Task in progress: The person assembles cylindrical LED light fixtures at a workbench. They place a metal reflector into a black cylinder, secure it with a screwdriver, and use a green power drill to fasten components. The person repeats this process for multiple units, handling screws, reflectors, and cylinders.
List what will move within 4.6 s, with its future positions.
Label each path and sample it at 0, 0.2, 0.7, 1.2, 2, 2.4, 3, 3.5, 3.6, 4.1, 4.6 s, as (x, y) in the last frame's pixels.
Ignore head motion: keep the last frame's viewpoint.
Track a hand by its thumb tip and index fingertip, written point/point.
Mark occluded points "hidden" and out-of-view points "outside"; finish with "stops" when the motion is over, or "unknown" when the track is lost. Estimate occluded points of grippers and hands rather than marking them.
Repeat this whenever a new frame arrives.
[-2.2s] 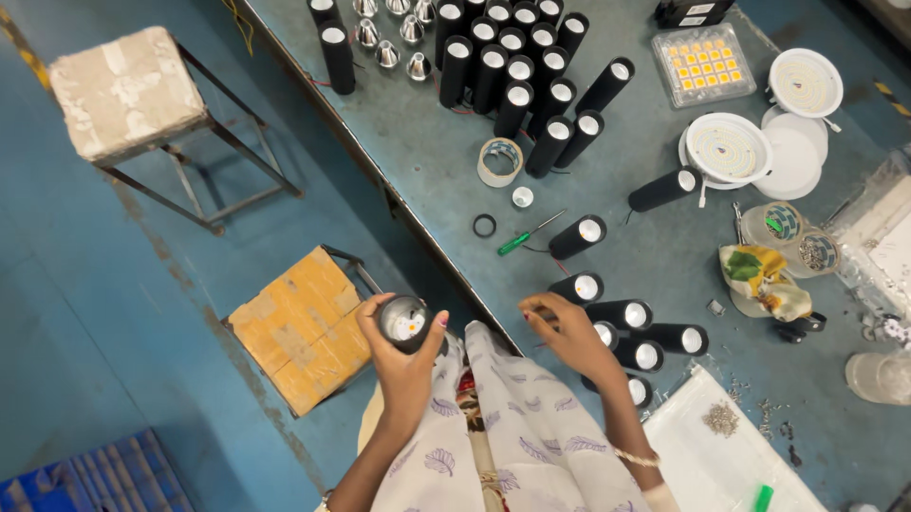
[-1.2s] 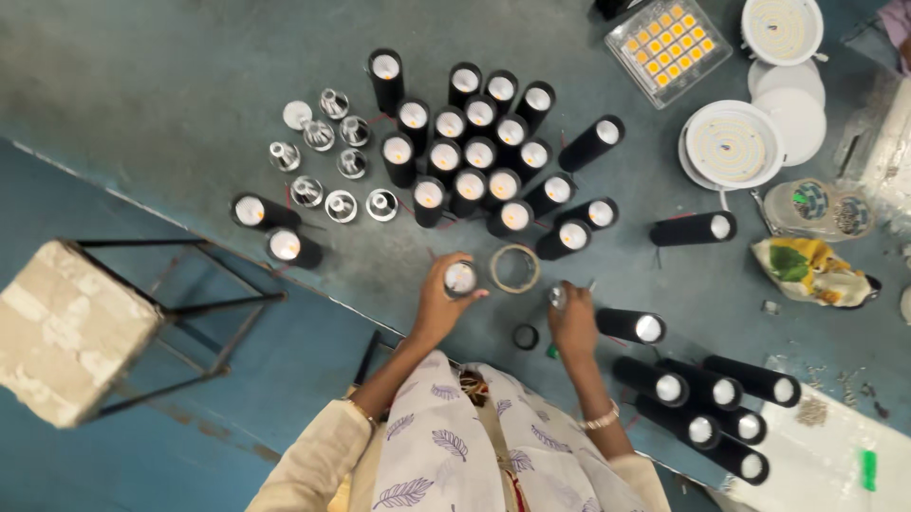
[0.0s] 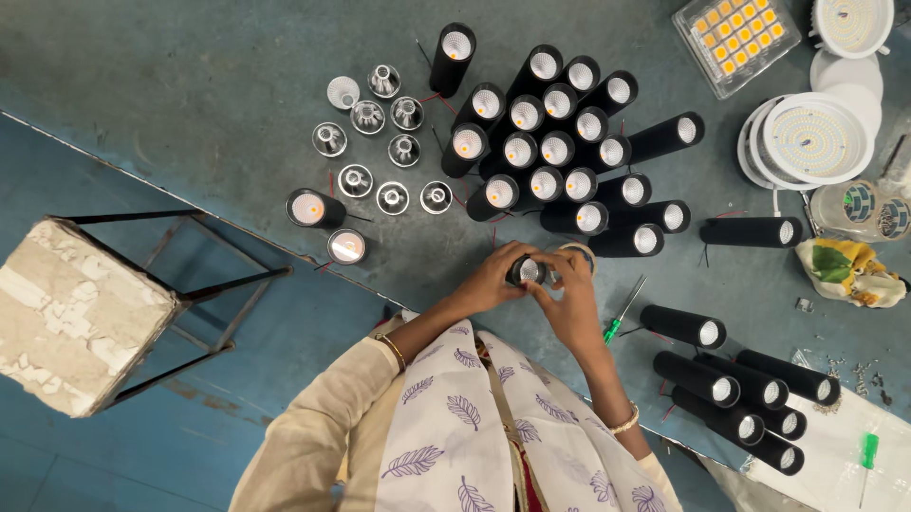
right hand: (523, 289)/(533, 256) (529, 286)/(537, 259) (529, 287)/(531, 262) (527, 285)/(533, 264) (520, 286)/(529, 270) (525, 283)/(531, 272) (522, 278)/(528, 265) (526, 280)/(533, 269) (527, 279)/(534, 264) (522, 281)/(530, 262) (541, 281)/(545, 271)

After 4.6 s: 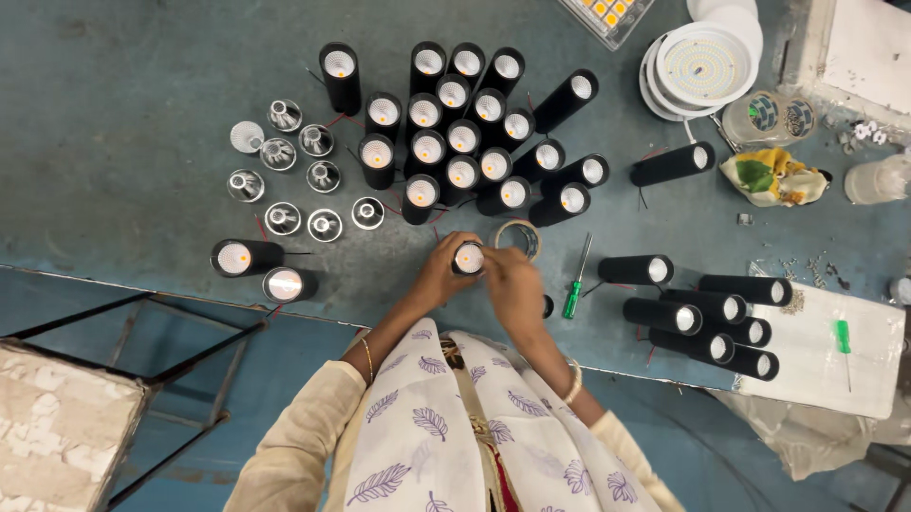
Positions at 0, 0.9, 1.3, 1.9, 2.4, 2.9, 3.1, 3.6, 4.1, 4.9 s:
black retaining ring: (547, 306) (530, 296) (519, 295) (516, 292) (516, 293) (514, 294) (515, 294) (514, 293) (514, 280) (472, 268)
left hand: (481, 276)/(476, 243) (467, 267)/(475, 238) (477, 253)/(482, 232) (485, 259)/(478, 245) (487, 263)/(480, 243) (489, 262)/(486, 245) (488, 263)/(486, 245) (487, 264)/(487, 244) (478, 296)/(482, 237) (479, 291)/(477, 249)
right hand: (493, 262)/(493, 252) (524, 307)/(533, 281) (512, 307)/(521, 281) (511, 309)/(517, 276) (510, 307)/(519, 278) (509, 308)/(518, 280) (509, 308)/(517, 280) (509, 308)/(517, 281) (511, 298)/(518, 262) (471, 282)/(488, 251)

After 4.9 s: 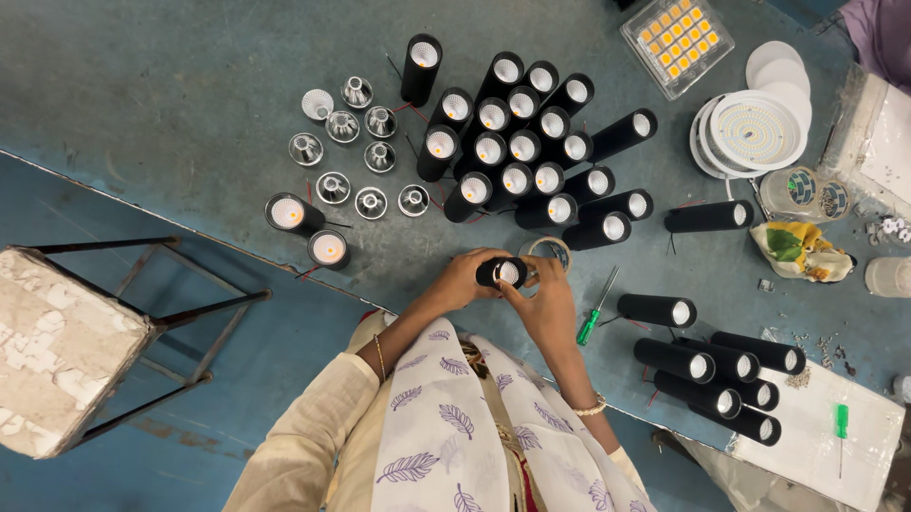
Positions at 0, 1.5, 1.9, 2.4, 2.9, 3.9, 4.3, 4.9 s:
left hand: (500, 299)/(507, 257) (499, 297)/(502, 258) (493, 284)/(510, 255) (504, 271)/(501, 252) (507, 278)/(501, 253) (505, 284)/(505, 265) stops
right hand: (500, 287)/(522, 260) (489, 286)/(516, 266) (489, 287)/(514, 262) (493, 287)/(514, 259) (493, 293)/(506, 256) (499, 301)/(507, 266) (513, 293)/(513, 277) (516, 286)/(509, 282)

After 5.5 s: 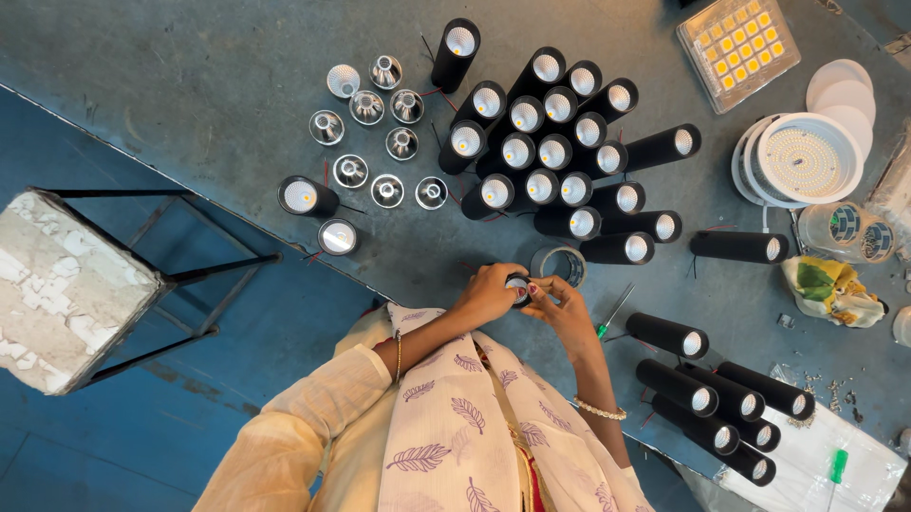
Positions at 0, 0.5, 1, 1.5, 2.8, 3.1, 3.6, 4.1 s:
black cylindrical light housing: (515, 289) (511, 289) (506, 283) (503, 283) (503, 285) (503, 282) (486, 278) (634, 298)
metal reflector cup: (518, 289) (514, 290) (512, 286) (514, 287) (509, 288) (516, 287) (499, 284) (677, 312)
black retaining ring: (518, 289) (514, 290) (512, 286) (514, 287) (509, 288) (516, 287) (500, 284) (680, 313)
left hand: (515, 288)/(524, 272) (516, 295)/(523, 272) (509, 282)/(517, 264) (512, 303)/(521, 267) (517, 276)/(523, 273) (521, 305)/(527, 271) (511, 306)/(516, 269) (490, 313)/(486, 276)
right hand: (532, 288)/(524, 286) (531, 288)/(523, 285) (530, 281)/(522, 280) (520, 301)/(521, 277) (528, 289)/(522, 282) (534, 289)/(527, 281) (522, 289)/(518, 280) (698, 326)/(692, 319)

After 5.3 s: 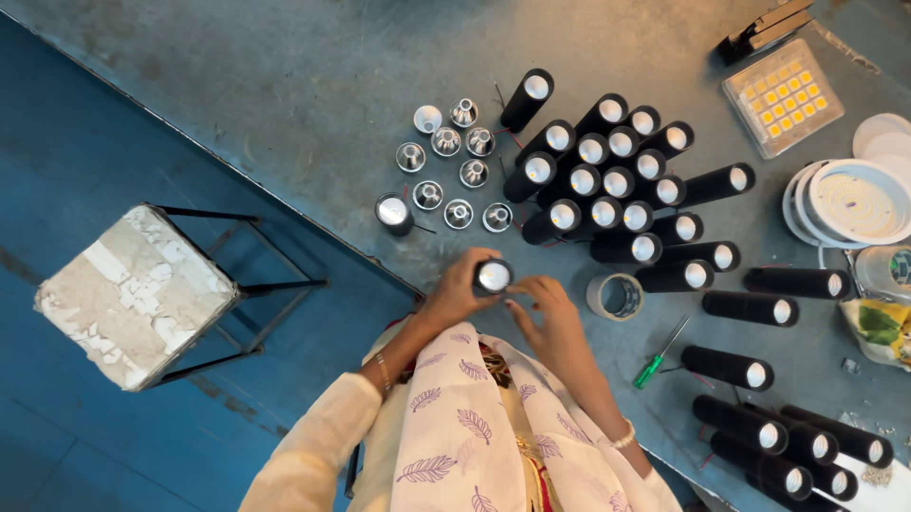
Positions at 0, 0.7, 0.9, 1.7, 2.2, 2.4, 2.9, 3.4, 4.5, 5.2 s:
left hand: (498, 296)/(489, 256) (505, 278)/(507, 258) (505, 276)/(504, 258) (508, 279)/(502, 251) (507, 286)/(508, 257) (505, 287)/(508, 254) (503, 288)/(502, 259) (504, 285)/(499, 260) (509, 298)/(516, 261) (509, 288)/(502, 266)
right hand: (512, 306)/(515, 288) (490, 291)/(497, 279) (492, 291)/(498, 280) (490, 290)/(499, 278) (497, 291)/(501, 278) (494, 289)/(500, 275) (492, 296)/(499, 277) (495, 299)/(504, 285) (511, 302)/(515, 287) (495, 293)/(516, 280)

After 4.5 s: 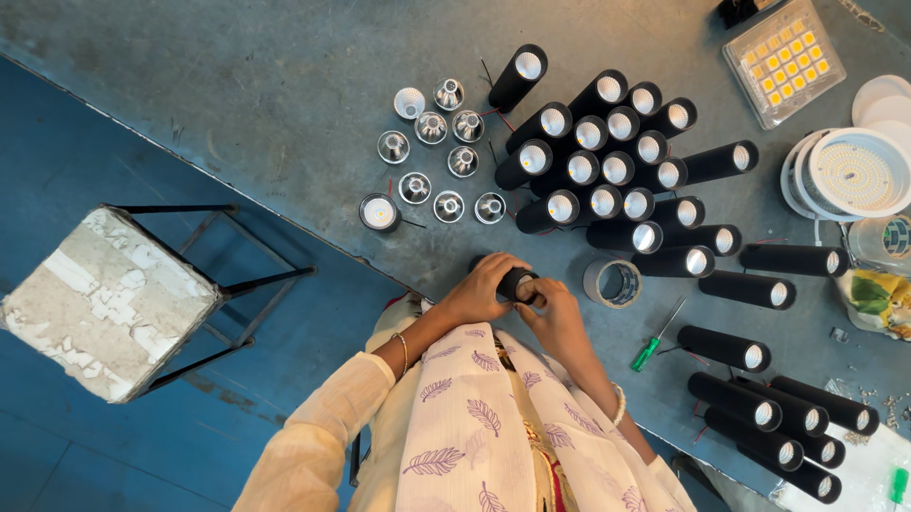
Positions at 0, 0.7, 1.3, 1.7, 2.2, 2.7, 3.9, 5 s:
black cylindrical light housing: (508, 280) (506, 279) (508, 280) (507, 280) (508, 274) (508, 277) (501, 274) (489, 274)
left hand: (515, 302)/(522, 265) (514, 287)/(507, 266) (521, 296)/(508, 265) (524, 289)/(509, 265) (522, 295)/(512, 257) (514, 305)/(526, 266) (510, 296)/(512, 260) (491, 296)/(503, 257)
right hand: (517, 307)/(521, 291) (501, 300)/(523, 287) (513, 301)/(525, 278) (511, 303)/(521, 299) (518, 301)/(519, 284) (520, 308)/(527, 297) (499, 294)/(506, 281) (513, 279)/(517, 255)

